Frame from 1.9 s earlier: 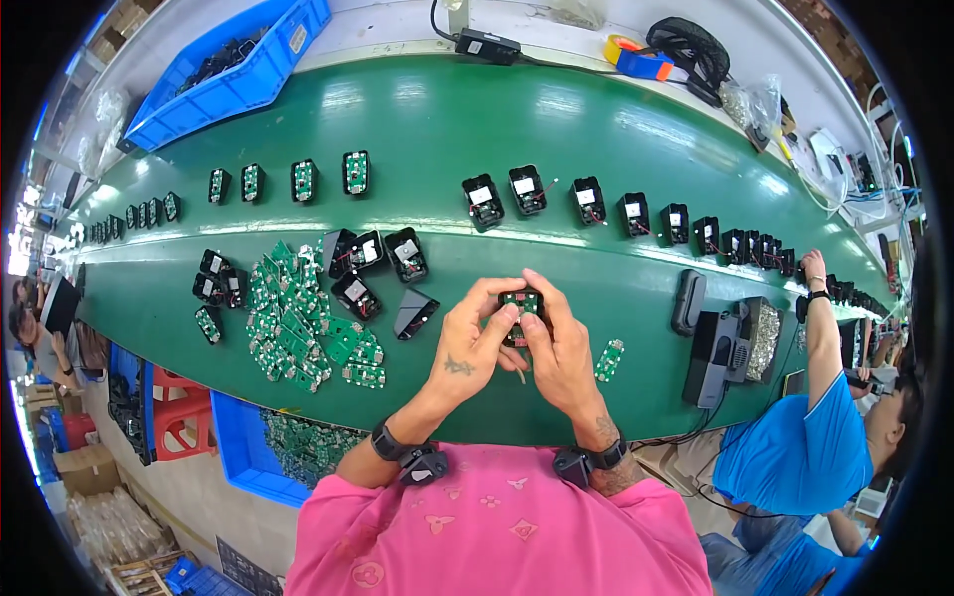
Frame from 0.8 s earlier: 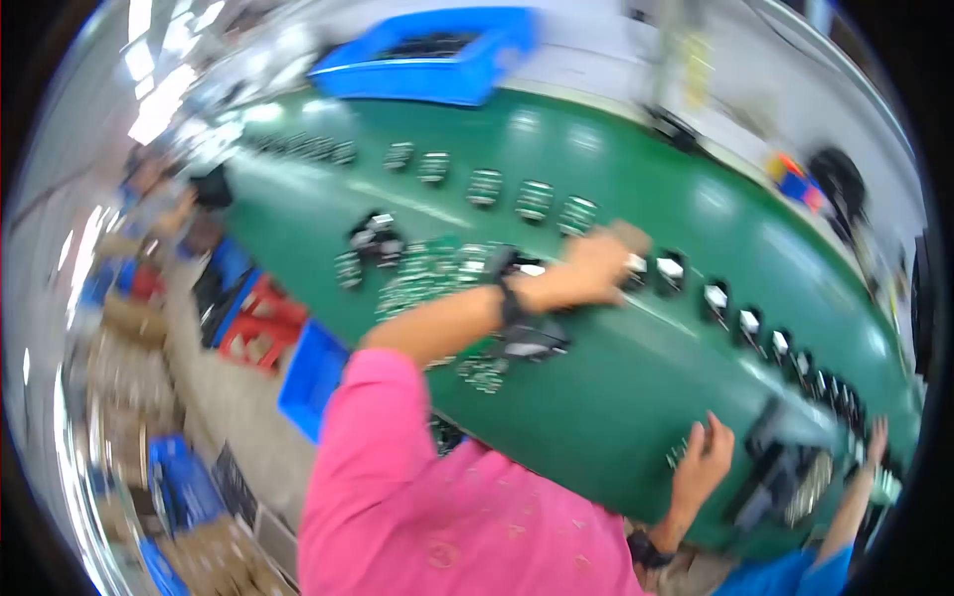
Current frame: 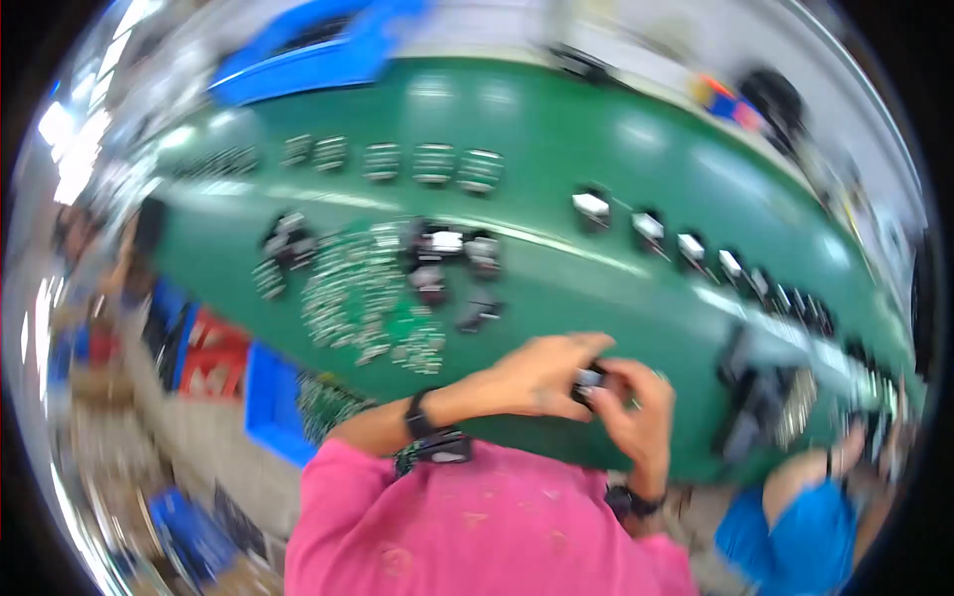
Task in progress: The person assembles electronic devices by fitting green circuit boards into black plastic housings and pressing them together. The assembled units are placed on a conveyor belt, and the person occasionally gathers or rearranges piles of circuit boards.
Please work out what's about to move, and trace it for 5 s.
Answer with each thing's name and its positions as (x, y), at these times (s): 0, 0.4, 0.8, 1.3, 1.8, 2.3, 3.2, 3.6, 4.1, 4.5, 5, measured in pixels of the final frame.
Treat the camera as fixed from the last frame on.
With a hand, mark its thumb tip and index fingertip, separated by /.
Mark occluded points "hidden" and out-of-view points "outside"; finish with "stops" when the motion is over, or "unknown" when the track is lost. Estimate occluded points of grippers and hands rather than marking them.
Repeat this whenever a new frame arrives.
black plastic housing: (590, 384) (597, 388) (587, 377) (603, 353) (618, 360) (621, 351) (623, 364) (623, 315) (625, 324) (614, 313) (601, 322)
green circuit board: (651, 397) (651, 397) (630, 419) (618, 458) (641, 373) (626, 356) (616, 359) (619, 332) (614, 343) (619, 328) (620, 325)
left hand: (581, 413)/(606, 348) (579, 423)/(608, 388) (584, 376)/(584, 395) (597, 369)/(592, 380) (619, 371)/(608, 383) (616, 352)/(624, 357) (619, 368)/(630, 331) (607, 339)/(618, 293) (598, 345)/(626, 304) (600, 338)/(618, 303) (598, 343)/(625, 294)
right hand: (595, 392)/(601, 379) (610, 392)/(614, 394) (602, 455)/(650, 407) (610, 472)/(622, 448) (649, 385)/(654, 384) (641, 376)/(646, 358) (626, 359)/(627, 345) (635, 346)/(636, 347) (621, 357)/(622, 361) (615, 342)/(616, 348) (636, 322)/(632, 333)

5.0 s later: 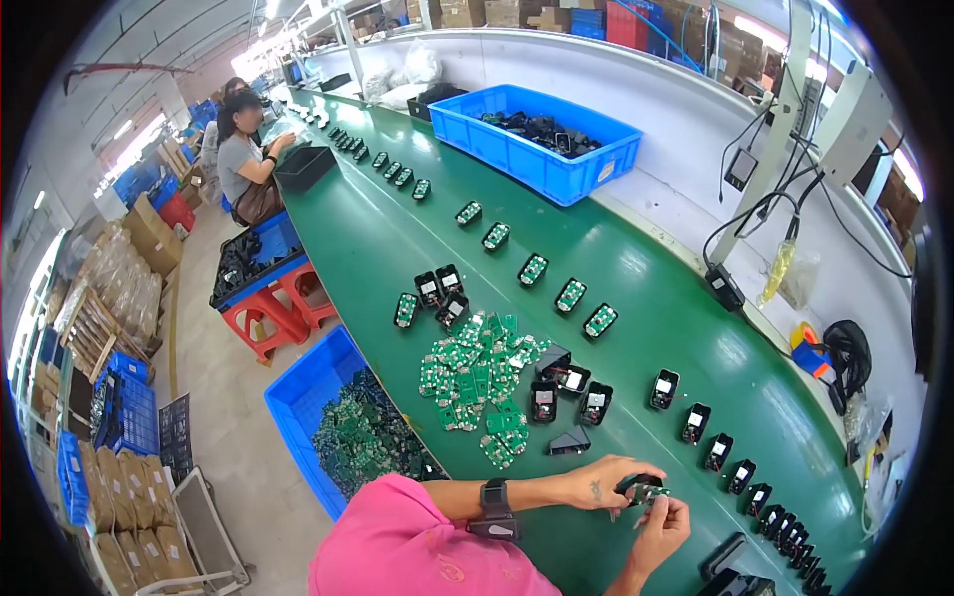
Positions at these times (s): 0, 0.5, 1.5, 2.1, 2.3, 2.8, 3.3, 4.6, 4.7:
black plastic housing: (638, 486) (648, 493) (637, 492) (639, 495) (637, 491) (633, 348) stops
green circuit board: (647, 495) (642, 506) (637, 490) (642, 492) (639, 488) (633, 347) stops
pile of green circuit boards: (480, 380) (480, 380) (480, 380) (480, 380) (480, 380) (480, 380) (480, 380) (470, 395) (469, 396)
left hand: (629, 500)/(667, 473) (640, 499)/(671, 478) (642, 482)/(649, 468) (646, 487)/(658, 474) (643, 482)/(654, 469) (634, 340)/(639, 333) (525, 393)/(542, 324) (467, 445)/(455, 363) (467, 447)/(456, 366)
right hand: (662, 496)/(655, 503) (655, 506)/(642, 523) (640, 502)/(639, 510) (649, 503)/(665, 483) (644, 494)/(665, 468) (599, 478)/(611, 459) (528, 454)/(560, 415) (456, 381)/(492, 348) (455, 388)/(493, 354)

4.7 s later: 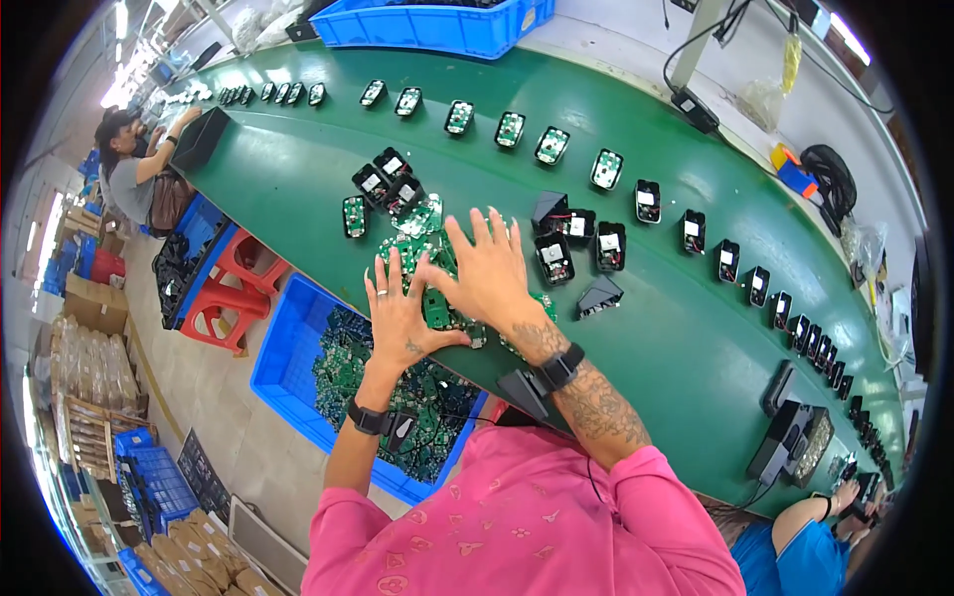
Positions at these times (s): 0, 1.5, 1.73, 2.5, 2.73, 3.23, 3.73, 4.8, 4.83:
pile of green circuit boards: (449, 279) (580, 371) (594, 379) (655, 379) (698, 378) (714, 390) (712, 382) (728, 382) (730, 383)
small bunch of green circuit boards: hidden (443, 221) (443, 221) (443, 221) (443, 221) (443, 221) (434, 222) (591, 362) (604, 362)
left hand: (469, 339)/(422, 252) (579, 410)/(562, 358) (596, 419)/(579, 366) (641, 440)/(651, 376) (671, 431)/(700, 369) (586, 416)/(614, 352) (481, 296)/(451, 218) (600, 422)/(614, 367) (610, 424)/(628, 369)
right hand: (431, 277)/(459, 223) (562, 412)/(576, 351) (578, 419)/(593, 360) (638, 425)/(663, 373) (676, 415)/(707, 373) (630, 466)/(646, 432) (667, 427)/(694, 384) (691, 427)/(725, 393) (690, 426)/(723, 392)

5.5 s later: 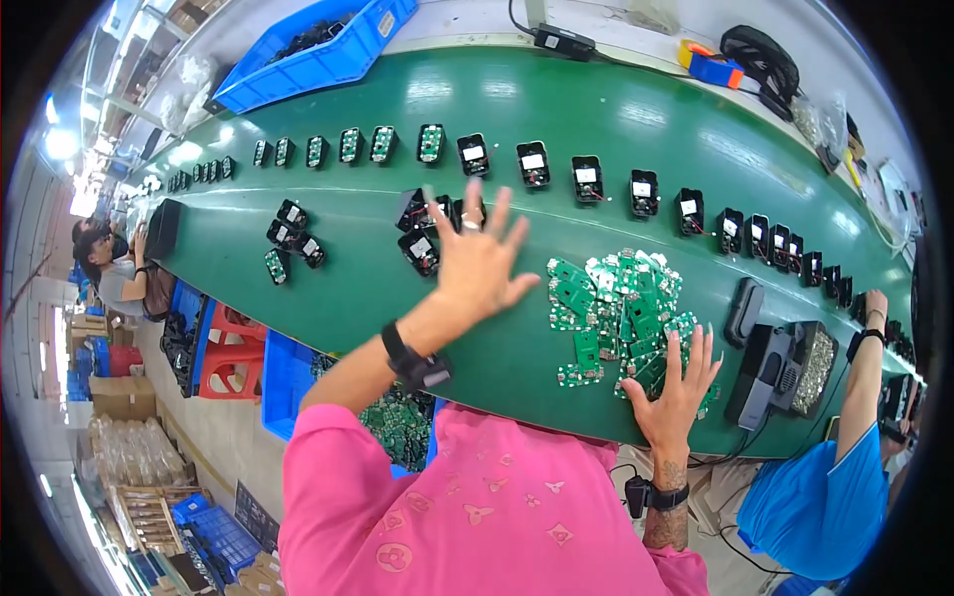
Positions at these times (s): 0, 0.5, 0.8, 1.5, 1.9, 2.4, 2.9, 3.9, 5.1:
black plastic housing: (473, 155) (473, 155) (473, 155) (473, 155) (473, 155) (473, 155) (494, 206) (566, 274) (585, 284)
green circuit board: hidden hidden hidden hidden hidden hidden hidden (604, 296) (583, 290)
pile of green circuit boards: (623, 313) (610, 312) (610, 312) (624, 308) (677, 324) (669, 326) (684, 324) stops
cluster of black plastic housings: (432, 226) (302, 258) (333, 264) stops
left hand: (534, 279)/(525, 224) (375, 249)/(353, 219) (367, 280)/(304, 240) (428, 334)/(347, 260) (591, 366)/(663, 278) (597, 305)/(610, 213) (505, 233)/(503, 181) (597, 303)/(588, 292) (587, 302)/(589, 255)
right hand: (630, 381)/(673, 331) (592, 375)/(625, 318) (549, 385)/(560, 313) (579, 371)/(605, 317) (619, 402)/(706, 362) (646, 393)/(714, 347) (622, 346)/(636, 315) (611, 315)/(611, 296) (596, 298)/(594, 285)

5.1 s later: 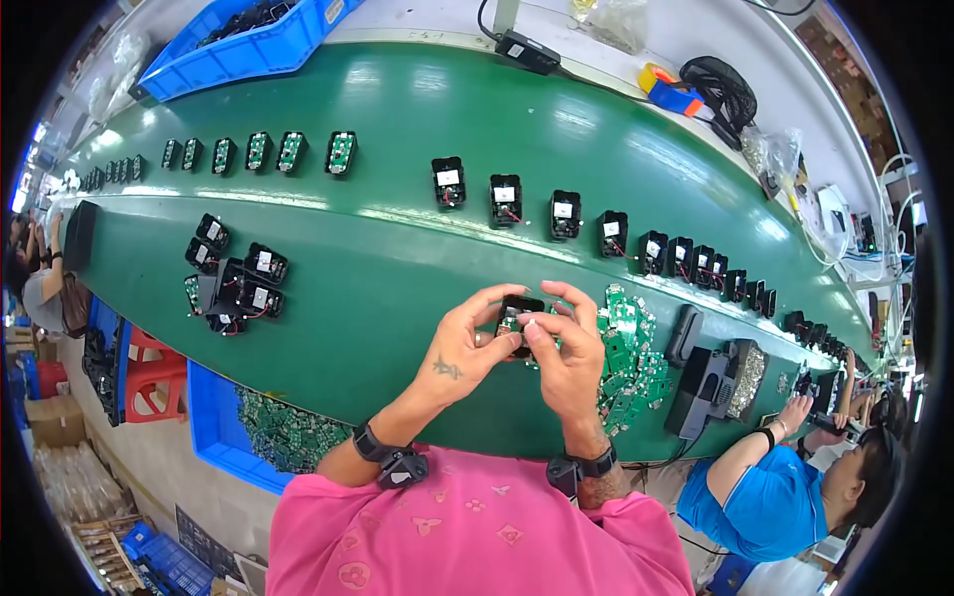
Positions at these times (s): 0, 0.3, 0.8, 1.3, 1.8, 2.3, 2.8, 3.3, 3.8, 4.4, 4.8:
black plastic housing: (520, 322) (513, 296) (526, 320) (521, 316) (515, 304) (491, 311) (500, 293) (495, 307) (487, 306) (368, 159) (365, 159)
green circuit board: (514, 322) (528, 313) (529, 341) (529, 334) (528, 316) (507, 329) (495, 307) (495, 302) (487, 300) (368, 158) (365, 158)
black plastic housing: (449, 182) (449, 182) (449, 182) (449, 182) (449, 182) (449, 182) (449, 182) (449, 182) (449, 182) (449, 182) (427, 173)
left hand: (518, 333)/(521, 284) (505, 324)/(509, 278) (505, 348)/(535, 309) (506, 345)/(529, 308) (524, 330)/(530, 274) (506, 319)/(518, 271) (487, 312)/(499, 268) (490, 303)/(489, 281) (482, 300)/(482, 281) (359, 156)/(358, 140) (427, 207)/(419, 145)
right hand: (528, 330)/(526, 317) (530, 335)/(535, 332) (527, 361)/(531, 362) (529, 348)/(532, 352) (560, 310)/(558, 314) (542, 304)/(544, 327) (514, 316)/(521, 329) (508, 315)/(518, 280) (497, 310)/(497, 278) (592, 316)/(600, 305) (577, 322)/(585, 313)

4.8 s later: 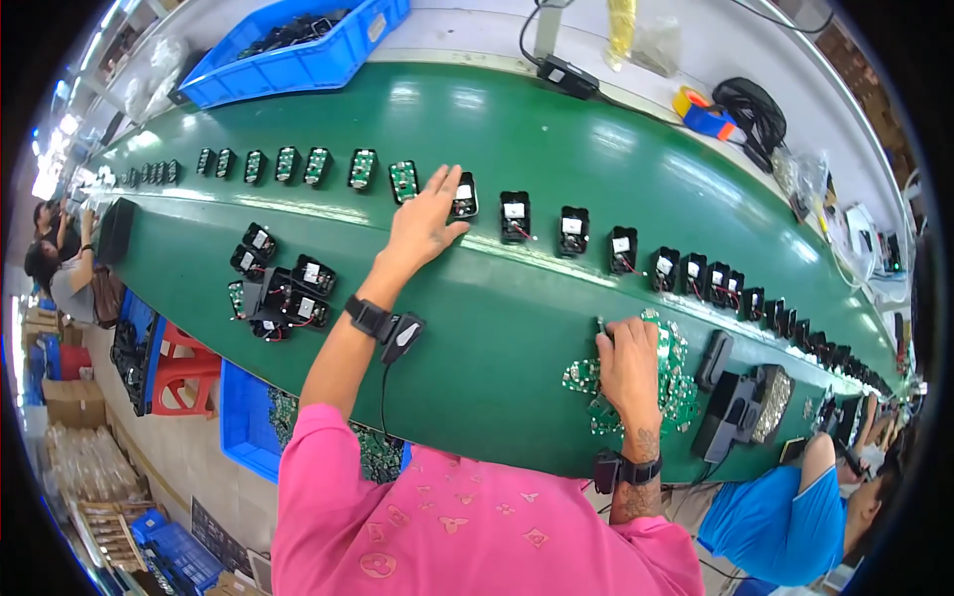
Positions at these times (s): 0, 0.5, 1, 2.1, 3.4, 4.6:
black plastic housing: (464, 195) (469, 286) (526, 315) (555, 337) (559, 320) (540, 307)
green circuit board: (605, 329) (565, 339) (532, 350) (548, 347) (558, 340) (518, 313)
left hand: (464, 228)/(455, 168) (481, 317)/(480, 276) (521, 344)/(530, 336) (548, 346)/(546, 305) (542, 351)/(569, 319) (523, 315)/(529, 279)
right hand: (605, 343)/(613, 334) (580, 337)/(576, 331) (537, 356)/(536, 333) (548, 343)/(551, 331) (560, 353)/(564, 354) (533, 328)/(540, 342)

